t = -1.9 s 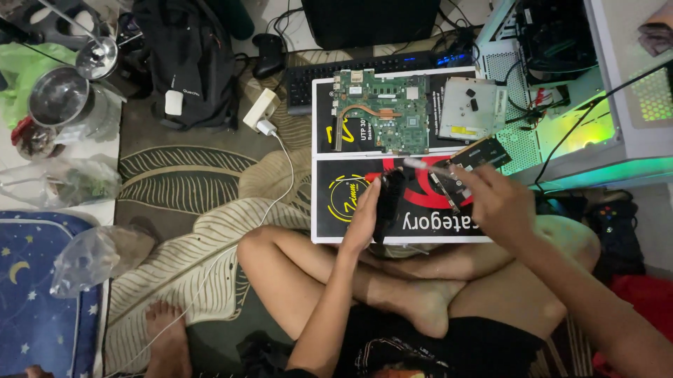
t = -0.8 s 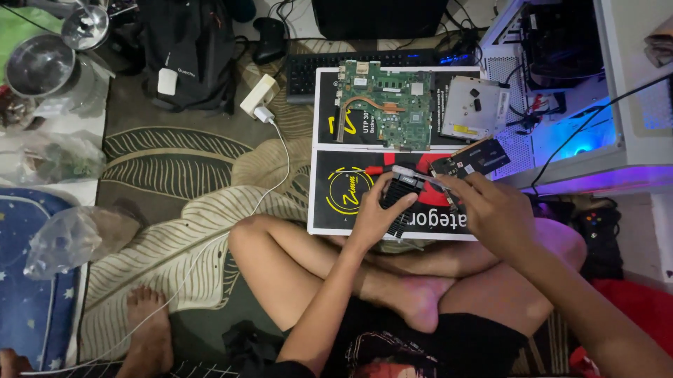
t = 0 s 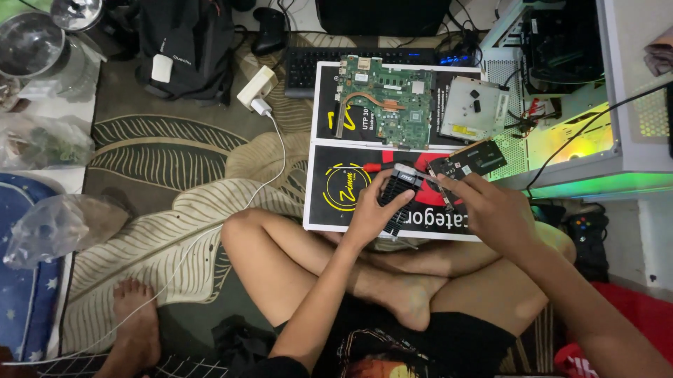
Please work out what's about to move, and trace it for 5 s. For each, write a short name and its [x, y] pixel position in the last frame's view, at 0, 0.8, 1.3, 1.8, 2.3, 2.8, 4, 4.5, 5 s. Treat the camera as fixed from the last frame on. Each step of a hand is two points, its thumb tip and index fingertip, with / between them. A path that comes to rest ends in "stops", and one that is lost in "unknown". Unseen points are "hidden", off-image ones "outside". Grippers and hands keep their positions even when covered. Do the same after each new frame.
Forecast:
black finned heatsink: [397, 197] [397, 198] [395, 197] [398, 195] [399, 196] [399, 194] [400, 197] [382, 184] [400, 193]
toothbrush: [431, 181] [437, 185] [456, 189] [424, 194] [427, 192] [442, 198] [436, 185] [451, 197] [434, 194]
left hand: [413, 195]/[402, 175] [413, 192]/[401, 175] [404, 186]/[396, 173] [415, 202]/[399, 169] [414, 201]/[397, 169] [412, 198]/[398, 170] [415, 202]/[399, 171] [390, 179]/[380, 156] [398, 175]/[410, 162]
right hand: [469, 190]/[443, 180] [462, 201]/[449, 190] [477, 205]/[466, 190] [446, 208]/[436, 195] [452, 205]/[442, 196] [478, 211]/[459, 208] [458, 199]/[448, 192] [466, 224]/[459, 208] [445, 222]/[443, 200]

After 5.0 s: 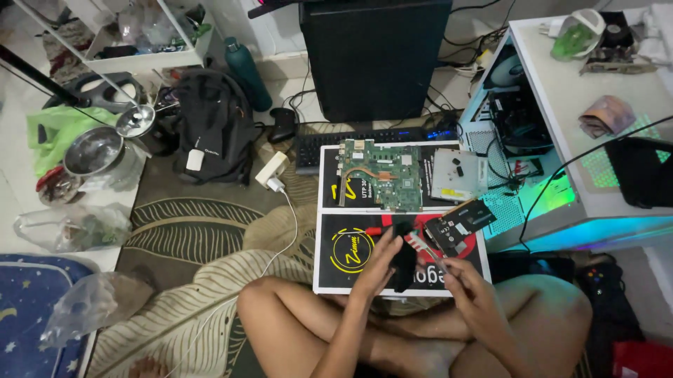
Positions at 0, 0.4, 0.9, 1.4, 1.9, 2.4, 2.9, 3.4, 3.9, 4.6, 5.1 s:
toothbrush: [434, 258] [427, 251] [432, 247] [418, 277] [423, 272] [435, 248] [427, 270] [427, 275] [432, 254] [457, 257] [432, 272]
left hand: [399, 242]/[409, 230] [387, 234]/[409, 249] [390, 234]/[410, 241] [389, 237]/[410, 239] [389, 235]/[411, 235] [393, 234]/[409, 231] [394, 235]/[410, 233] [399, 233]/[416, 231] [398, 234]/[414, 231] [401, 245]/[403, 239] [383, 242]/[410, 227]
right hand: [448, 284]/[444, 264] [446, 274]/[438, 253] [465, 276]/[442, 251] [453, 291]/[430, 268] [458, 285]/[434, 259] [463, 267]/[443, 253] [463, 282]/[438, 268] [464, 285]/[435, 271] [467, 272]/[440, 257] [474, 277]/[466, 255] [474, 294]/[449, 273]

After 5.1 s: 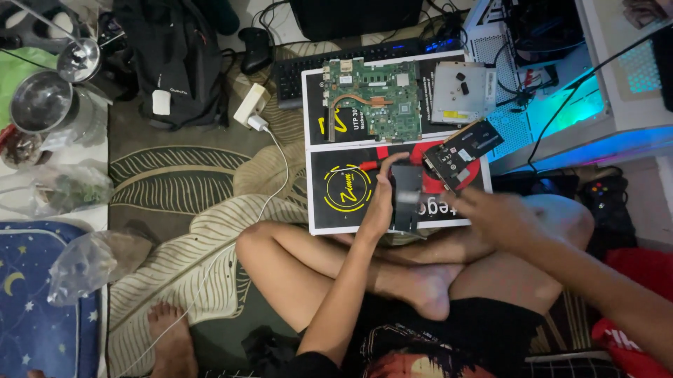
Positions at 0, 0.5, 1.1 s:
toothbrush: [433, 197] [431, 200] [505, 172]
left hand: [377, 174]/[408, 153] [385, 173]/[409, 157] [434, 202]/[404, 153]
right hand: [478, 215]/[451, 197] [479, 214]/[444, 191] [458, 181]/[467, 171]

